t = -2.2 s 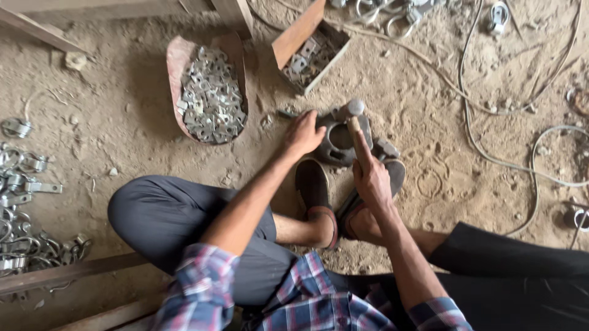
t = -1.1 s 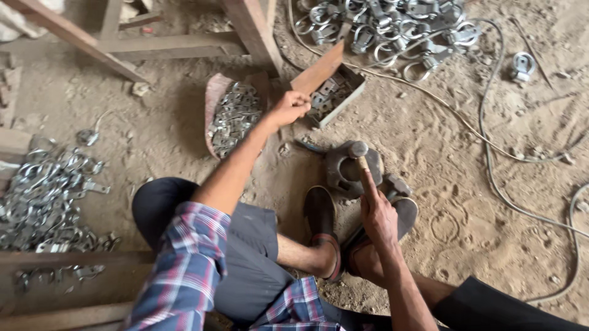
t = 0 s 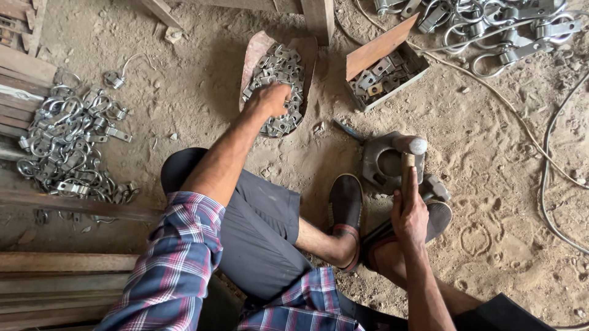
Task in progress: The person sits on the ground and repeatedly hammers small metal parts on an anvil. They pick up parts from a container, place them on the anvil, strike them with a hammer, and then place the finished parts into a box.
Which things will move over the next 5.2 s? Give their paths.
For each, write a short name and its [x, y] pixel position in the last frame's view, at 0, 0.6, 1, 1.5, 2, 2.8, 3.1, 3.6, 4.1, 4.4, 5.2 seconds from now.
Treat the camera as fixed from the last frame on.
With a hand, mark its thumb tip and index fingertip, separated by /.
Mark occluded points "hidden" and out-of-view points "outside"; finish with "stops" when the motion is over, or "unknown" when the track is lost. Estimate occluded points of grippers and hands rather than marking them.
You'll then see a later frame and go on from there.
wooden-handled hammer: [409, 164] [407, 163] [408, 163] [406, 165] [406, 163] [409, 163] [409, 163] [409, 162] [409, 161] [413, 166] [426, 186]
small metal plate with hole: hidden hidden hidden hidden hidden [323, 82] [322, 82] [321, 90] [331, 94] [337, 105] [374, 129]
left hand: [283, 110]/[284, 97] [281, 106]/[284, 104] [265, 94]/[264, 99] [267, 97]/[267, 103] [268, 100]/[268, 101] [319, 82]/[326, 74] [317, 81]/[324, 75] [318, 86]/[326, 82] [328, 93]/[332, 89] [337, 103]/[340, 96] [373, 134]/[376, 121]
right hand: [397, 190]/[416, 169] [395, 192]/[415, 169] [396, 192]/[417, 170] [394, 194]/[414, 170] [393, 191]/[415, 169] [395, 191]/[416, 169] [395, 191]/[417, 168] [397, 190]/[418, 167] [397, 191]/[420, 166] [409, 201]/[423, 170] [418, 223]/[437, 192]

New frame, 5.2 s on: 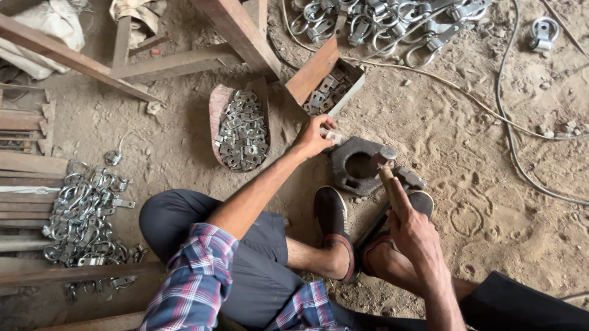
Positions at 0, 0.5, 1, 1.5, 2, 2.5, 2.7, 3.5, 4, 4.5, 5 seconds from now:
small metal plate with hole: [332, 136] [345, 136] [350, 138] [355, 138] [360, 143] stops
left hand: [336, 140]/[335, 129] [345, 136]/[347, 128] [352, 148]/[353, 130] [354, 151]/[358, 128] [309, 174]/[327, 151] [297, 183]/[304, 158] [298, 187]/[304, 160] [296, 185]/[301, 158] [292, 184]/[299, 158] [293, 184]/[298, 158] [296, 187]/[302, 159]
right hand: [390, 212]/[399, 179] [389, 206]/[398, 172] [390, 206]/[400, 172] [387, 206]/[396, 172] [390, 212]/[400, 203] [390, 206]/[401, 197] [390, 210]/[400, 185] [393, 209]/[401, 194] [385, 200]/[388, 179] [396, 198]/[404, 184] [398, 202]/[406, 190]

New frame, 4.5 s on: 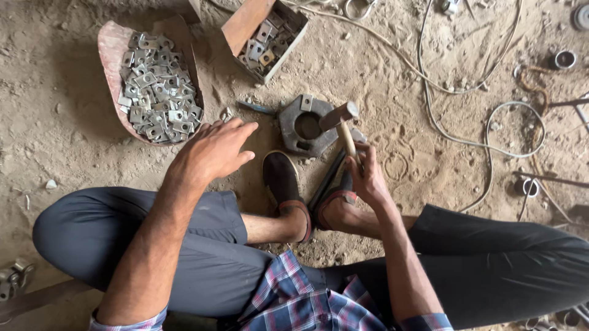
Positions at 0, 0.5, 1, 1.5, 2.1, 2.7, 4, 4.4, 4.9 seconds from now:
wooden-handled hammer: [345, 134] [348, 135] [343, 138] [344, 138] [345, 138] [346, 137] [354, 132] [337, 108] [323, 112]
right hand: [352, 158]/[357, 144] [353, 161]/[359, 149] [351, 163]/[359, 150] [349, 166]/[356, 138] [350, 164]/[360, 153] [350, 163]/[358, 148] [354, 155]/[363, 130] [340, 139]/[347, 111] [326, 142]/[327, 109]

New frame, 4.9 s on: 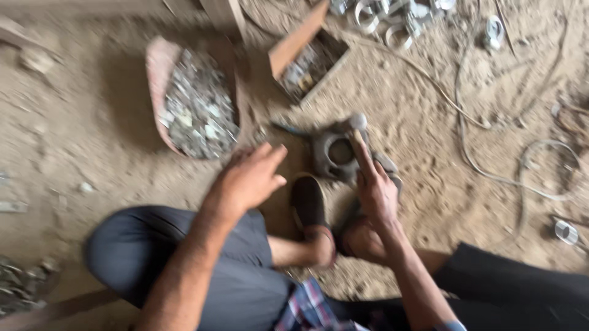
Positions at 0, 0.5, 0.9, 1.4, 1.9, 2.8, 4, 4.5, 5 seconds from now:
wooden-handled hammer: [358, 143] [361, 142] [368, 141] [370, 141] [374, 140] [372, 137] [372, 136] [370, 139] [356, 138]
left hand: [283, 177]/[282, 148] [290, 172]/[295, 155] [338, 141]/[344, 101] [329, 125]/[332, 109] [328, 121]/[328, 115] [317, 131]/[328, 117] [328, 132]/[317, 103] [330, 103]/[322, 87] [230, 102]/[240, 91]
right hand: [358, 173]/[363, 141] [359, 174]/[367, 143] [364, 174]/[375, 142] [369, 175]/[378, 142] [371, 172]/[383, 143] [370, 170]/[381, 140] [370, 168]/[381, 140] [370, 170]/[378, 140] [351, 165]/[361, 138]

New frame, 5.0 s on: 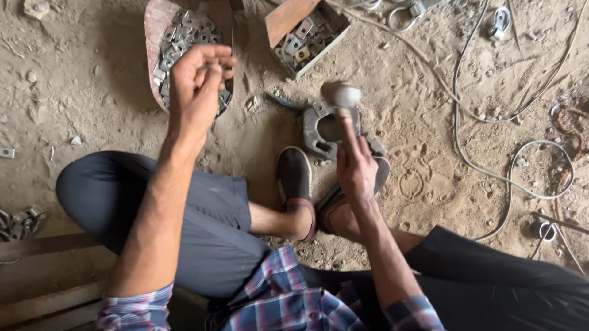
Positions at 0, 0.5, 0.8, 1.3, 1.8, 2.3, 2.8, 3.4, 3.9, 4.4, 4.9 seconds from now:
wooden-handled hammer: [346, 119] [333, 126] [338, 125] [350, 108] [332, 118] [338, 117] [353, 104] [339, 114] [347, 99] [331, 113] [333, 113]
left hand: [220, 66]/[231, 56] [270, 120]/[276, 102] [275, 164]/[278, 138] [277, 157]/[280, 129] [278, 158]/[281, 128] [280, 155]/[285, 128] [285, 157]/[289, 127] [285, 158]/[290, 129] [283, 159]/[288, 134] [289, 159]/[294, 132] [290, 159]/[296, 134]
right hand: [339, 145]/[350, 118] [332, 158]/[336, 127] [337, 156]/[343, 125] [339, 139]/[357, 113] [334, 152]/[340, 120] [340, 150]/[345, 118] [346, 139]/[360, 112] [339, 146]/[344, 115] [340, 136]/[353, 108] [333, 145]/[335, 115] [335, 144]/[339, 114]

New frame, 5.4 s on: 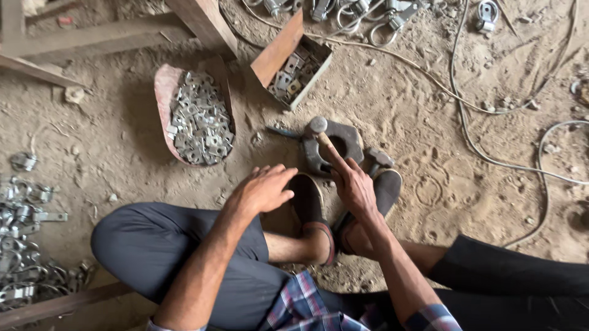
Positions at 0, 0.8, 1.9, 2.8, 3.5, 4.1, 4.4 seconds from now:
wooden-handled hammer: [326, 142] [321, 144] [356, 149] [356, 147] [356, 139] stops
small metal plate with hole: hidden hidden hidden [317, 126] [317, 128] [322, 131] [325, 137]
left hand: [290, 194]/[293, 168] [287, 195]/[288, 168] [290, 120]/[295, 114] [309, 120]/[312, 115] [319, 135]/[308, 123] [319, 147]/[303, 114] [249, 203]/[262, 165]
right hand: [332, 173]/[332, 145] [331, 174]/[328, 147] [358, 179]/[362, 153] [358, 177]/[362, 152] [358, 172]/[363, 146] stops

